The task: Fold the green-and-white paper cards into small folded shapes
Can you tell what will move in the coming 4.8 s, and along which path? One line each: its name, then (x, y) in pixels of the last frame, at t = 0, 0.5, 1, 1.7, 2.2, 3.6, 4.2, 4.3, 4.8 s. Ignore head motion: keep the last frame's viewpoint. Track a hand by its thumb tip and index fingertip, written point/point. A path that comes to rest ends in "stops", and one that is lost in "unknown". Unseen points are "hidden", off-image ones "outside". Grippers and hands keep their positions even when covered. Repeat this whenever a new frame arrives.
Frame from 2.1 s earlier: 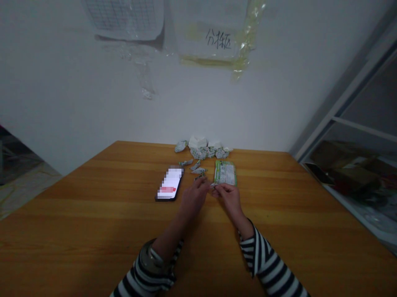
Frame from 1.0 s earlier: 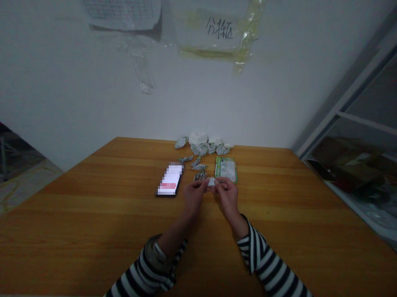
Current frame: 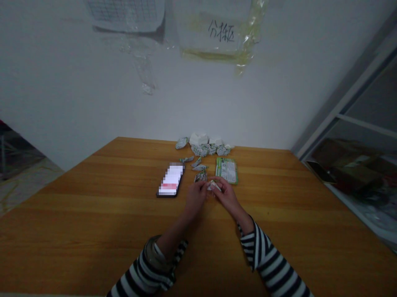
left hand: (211, 184)/(211, 192) (215, 187)/(217, 187) (215, 186)/(220, 182) (212, 186)/(217, 181) (212, 181)/(214, 178) (202, 176)/(204, 178) (201, 177)/(203, 177) (201, 177)/(202, 178) (211, 183)/(210, 183)
right hand: (212, 186)/(210, 180) (219, 181)/(215, 178) (216, 183)/(213, 186) (218, 186)/(213, 178) (213, 185)/(213, 176) (217, 182)/(217, 181) (209, 189)/(208, 185) (211, 186)/(209, 185) (213, 185)/(214, 180)

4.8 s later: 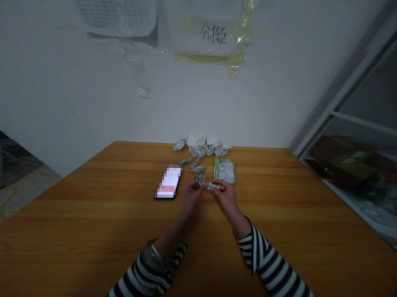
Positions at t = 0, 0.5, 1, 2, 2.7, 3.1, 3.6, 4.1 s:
small folded green-and-white paper card: (212, 186) (214, 180) (232, 169) (207, 180) hidden hidden hidden hidden
green-and-white printed paper card: (224, 171) (224, 171) (224, 171) (224, 171) (203, 185) (208, 177) stops
left hand: (209, 184)/(207, 184) (196, 176)/(196, 172) (188, 174)/(185, 168) (192, 174)/(191, 169) (203, 182)/(203, 182) (204, 181)/(205, 174) (202, 177)/(204, 175) (200, 177)/(203, 176)
right hand: (211, 186)/(211, 181) (217, 183)/(217, 183) (230, 175)/(231, 171) (226, 180)/(223, 179) (208, 198)/(202, 193) (218, 182)/(218, 184) (219, 182)/(220, 187) (218, 183)/(220, 189)

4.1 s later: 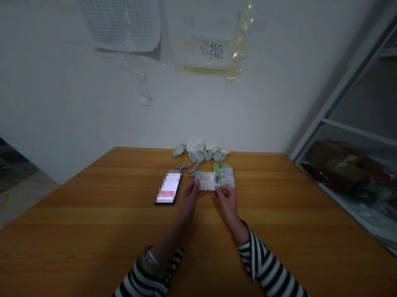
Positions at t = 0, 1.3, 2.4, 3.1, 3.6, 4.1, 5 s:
green-and-white printed paper card: (207, 181) (216, 192) (212, 183) (209, 186) (210, 186) (212, 200) (209, 191)
left hand: (200, 181)/(203, 180) (209, 188)/(211, 183) (208, 185)/(206, 186) (208, 185)/(211, 184) (207, 185)/(211, 185) (212, 194)/(210, 195) (207, 187)/(207, 194)

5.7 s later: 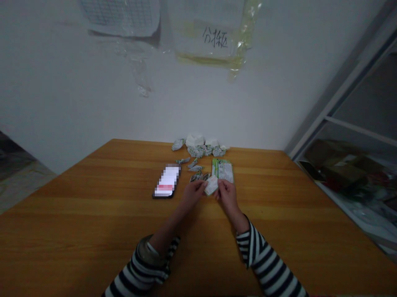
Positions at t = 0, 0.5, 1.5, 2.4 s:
left hand: (207, 183)/(209, 188) (206, 185)/(206, 191) (209, 184)/(208, 179) (210, 186)/(209, 180)
right hand: (218, 180)/(216, 190) (213, 188)/(209, 188) (211, 186)/(212, 184) (214, 184)/(213, 188)

